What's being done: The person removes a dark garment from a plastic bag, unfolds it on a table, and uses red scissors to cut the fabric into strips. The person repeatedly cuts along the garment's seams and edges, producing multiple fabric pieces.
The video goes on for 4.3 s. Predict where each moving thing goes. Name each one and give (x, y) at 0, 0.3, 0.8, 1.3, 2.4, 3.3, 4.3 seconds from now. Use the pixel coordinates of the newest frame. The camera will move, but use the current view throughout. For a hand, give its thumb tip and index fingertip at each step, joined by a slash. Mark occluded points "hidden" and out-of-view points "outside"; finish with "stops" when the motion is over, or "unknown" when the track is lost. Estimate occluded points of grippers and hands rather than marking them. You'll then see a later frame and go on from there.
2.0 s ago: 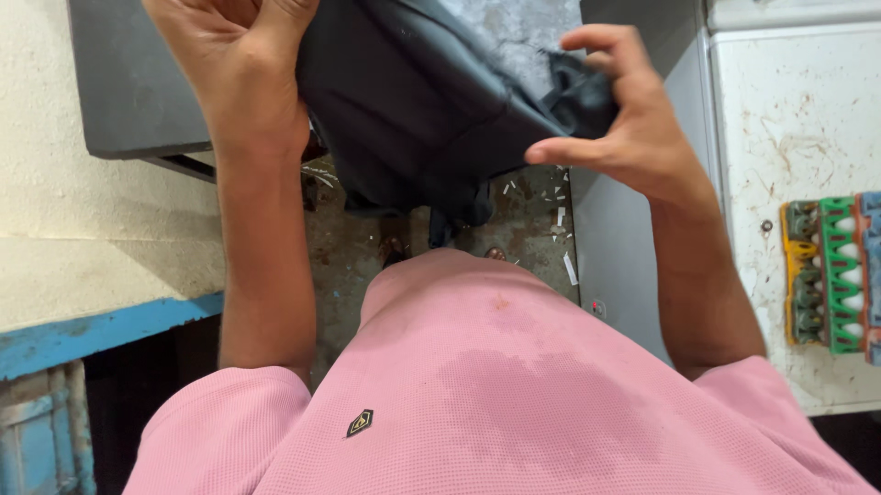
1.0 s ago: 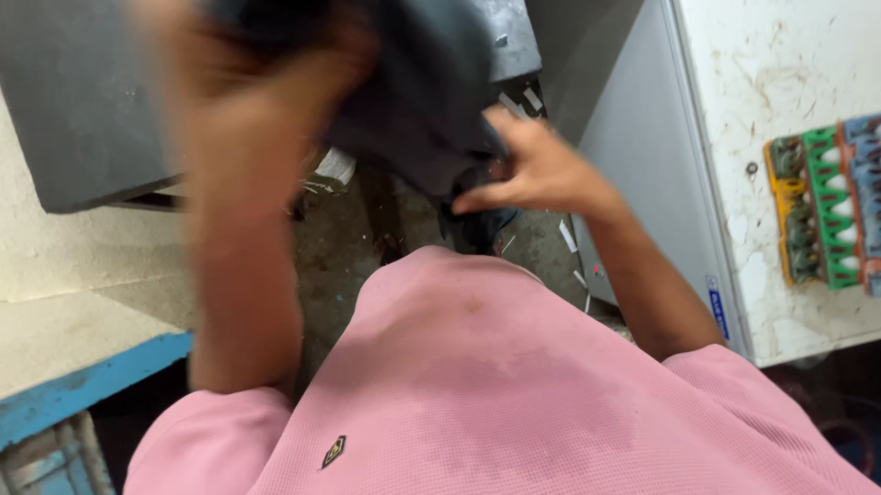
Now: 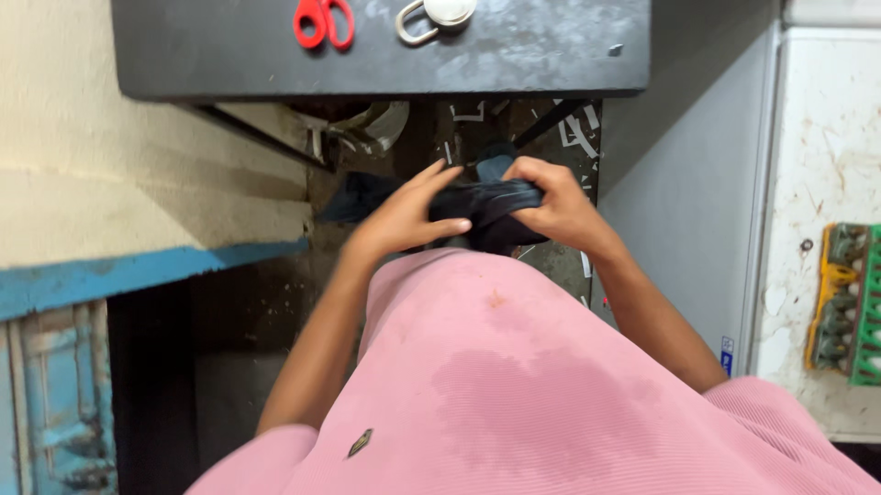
large dark grey garment: (461, 209) (520, 204) (450, 214) (422, 215) (489, 198) (474, 114) (290, 151)
left hand: (461, 230)/(452, 175) (490, 199)/(479, 202) (433, 134)/(421, 180) (360, 165)/(363, 182) (139, 142)/(177, 193) (253, 39)/(251, 57) (50, 27)/(125, 71)
right hand: (509, 205)/(509, 191) (553, 210)/(563, 182) (462, 223)/(490, 236) (427, 241)/(462, 251) outside outside (435, 177)/(434, 171)

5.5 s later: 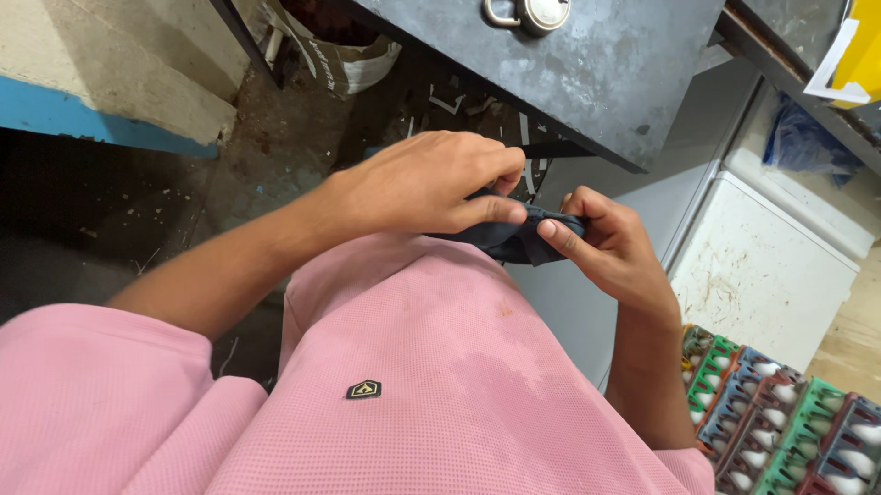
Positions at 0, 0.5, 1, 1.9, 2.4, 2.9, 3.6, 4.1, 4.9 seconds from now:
large dark grey garment: (509, 237) (515, 229) (548, 249) (560, 239) (528, 264) (540, 259) (612, 232) (581, 176) (494, 20)
left hand: (512, 220)/(485, 191) (513, 204)/(519, 185) (541, 225)/(546, 213) (547, 234)/(499, 238) (506, 380)/(446, 354) (455, 324)/(406, 288) (572, 230)/(569, 198) (545, 1)/(525, 14) outside
right hand: (548, 227)/(576, 239) (551, 237)/(579, 248) (573, 257)/(593, 266) (581, 269)/(604, 275) (642, 405)/(713, 414) (744, 392)/(785, 417) (679, 281)/(688, 271) (666, 237)/(656, 281) outside

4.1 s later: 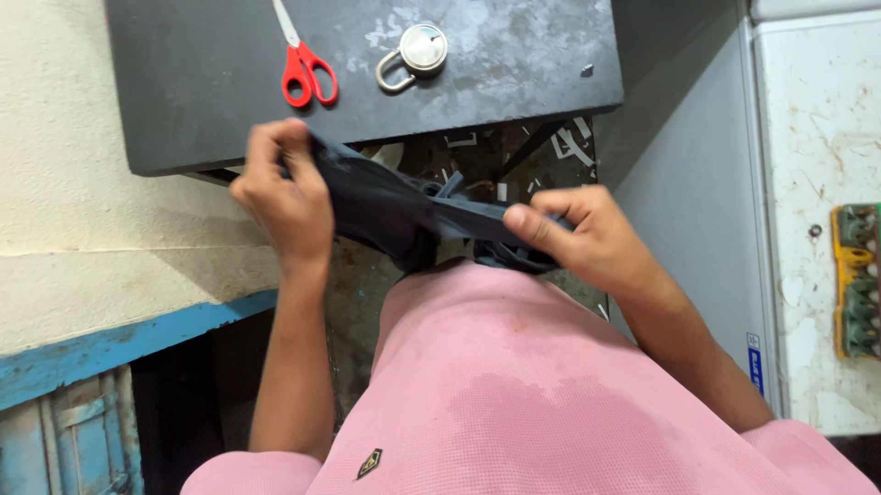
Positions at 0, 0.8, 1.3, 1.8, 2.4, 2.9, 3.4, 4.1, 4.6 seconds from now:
large dark grey garment: (406, 213) (226, 188) (342, 176) (338, 171) (421, 259) (442, 246) (407, 248) (325, 280) (334, 276)
left hand: (296, 127)/(299, 138) outside (205, 46)/(231, 94) (201, 8)/(232, 70) (430, 227)/(427, 220) (420, 163)/(420, 190) (378, 131)/(377, 169) (166, 206)/(203, 248) (147, 221)/(169, 256)
right hand: (510, 214)/(538, 251) (851, 156)/(835, 187) (652, 171)/(662, 174) (426, 236)/(424, 213) (440, 239)/(435, 234) (484, 237)/(476, 208) (415, 235)/(450, 246) (646, 197)/(670, 227) (865, 176)/(866, 211)

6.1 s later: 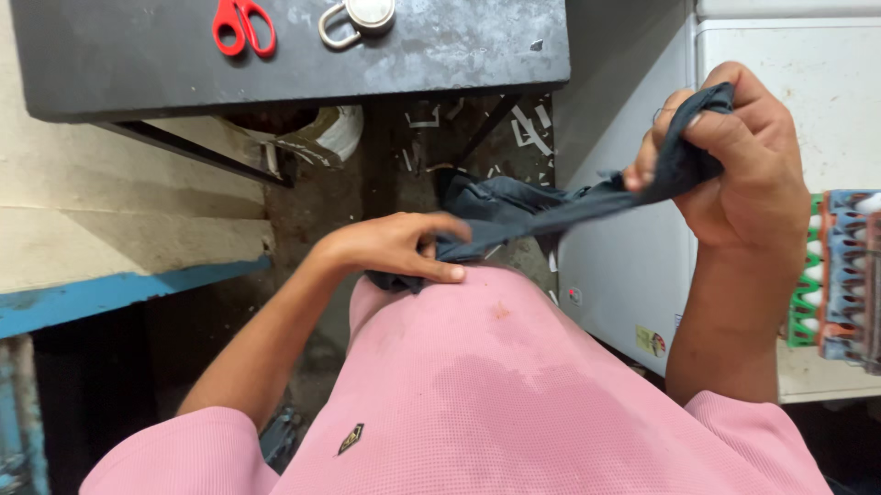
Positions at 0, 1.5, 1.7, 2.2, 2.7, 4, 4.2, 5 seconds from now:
large dark grey garment: (482, 227) (270, 241) (242, 233) (251, 200) (384, 149) (552, 144) (528, 140) (474, 251)
narrow dark grey fabric strip: hidden (526, 188) (559, 179) (528, 160) hidden hidden hidden hidden
left hand: (455, 279)/(458, 244) (183, 200)/(195, 235) (203, 163)/(212, 205) (263, 135)/(214, 138) (301, 150)/(301, 92) (491, 99)/(492, 95) (433, 75)/(460, 88) (477, 297)/(473, 275)
right hand: (694, 120)/(711, 131) (603, 111)/(594, 145) (753, 39)/(715, 68) (555, 81)/(561, 57) (480, 128)/(489, 130) (663, 55)/(669, 77) (641, 81)/(642, 103) (503, 278)/(476, 211)

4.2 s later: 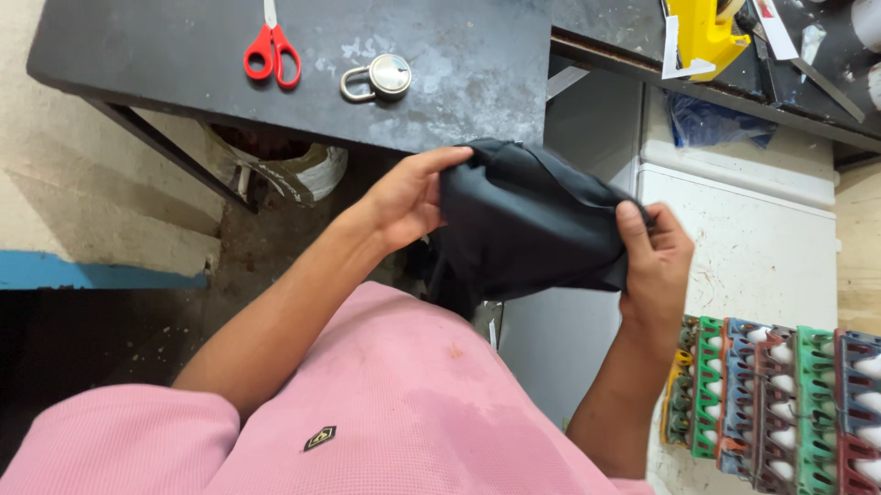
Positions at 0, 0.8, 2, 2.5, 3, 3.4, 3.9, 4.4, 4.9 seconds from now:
large dark grey garment: (530, 227) (454, 315) (555, 229) (715, 169) outside (291, 9) outside (283, 42) (279, 46)
narrow dark grey fabric strip: hidden hidden hidden hidden (470, 234) (568, 212) (543, 219) (504, 231) (487, 195)
left hand: (463, 154)/(481, 170) (461, 358)/(460, 337) (663, 77)/(653, 85) unknown
right hand: (629, 204)/(627, 220) (485, 346)/(471, 278) (586, 327)/(593, 335) (872, 200)/outside (383, 79)/(390, 80) (479, 68)/(483, 75) (491, 77)/(502, 69) (456, 77)/(480, 48) (487, 36)/(485, 44)

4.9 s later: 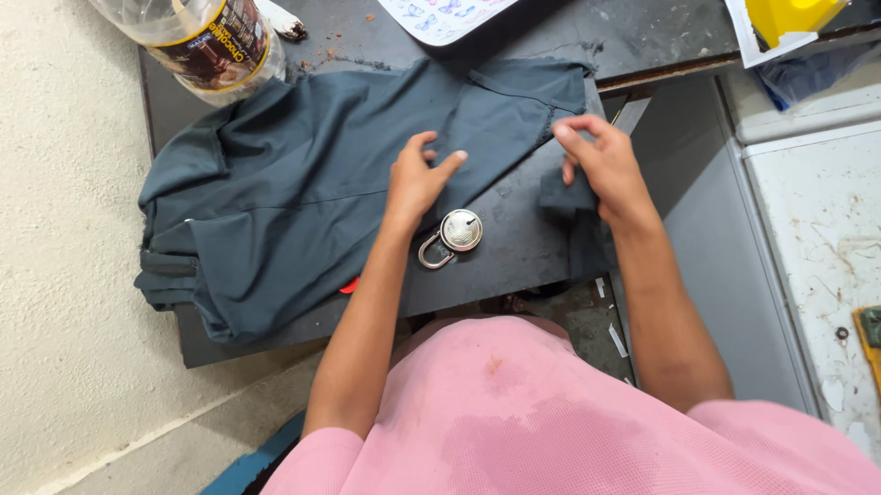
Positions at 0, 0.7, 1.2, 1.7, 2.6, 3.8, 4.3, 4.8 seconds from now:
large dark grey garment: (344, 186) (362, 198) (354, 197) stops
narrow dark grey fabric strip: (578, 220) (696, 266) (835, 260) (803, 291) (828, 232) stops
left hand: (462, 156)/(431, 133) (491, 217)/(492, 200) (648, 318)/(656, 264) (808, 278)/(845, 223) (474, 179)/(438, 138) (385, 157)/(344, 129) (384, 156)/(342, 126) (294, 155)/(253, 136)
right hand: (559, 133)/(556, 133) (784, 197)/(777, 208) outside (745, 285)/(798, 258) (540, 81)/(543, 75) unknown

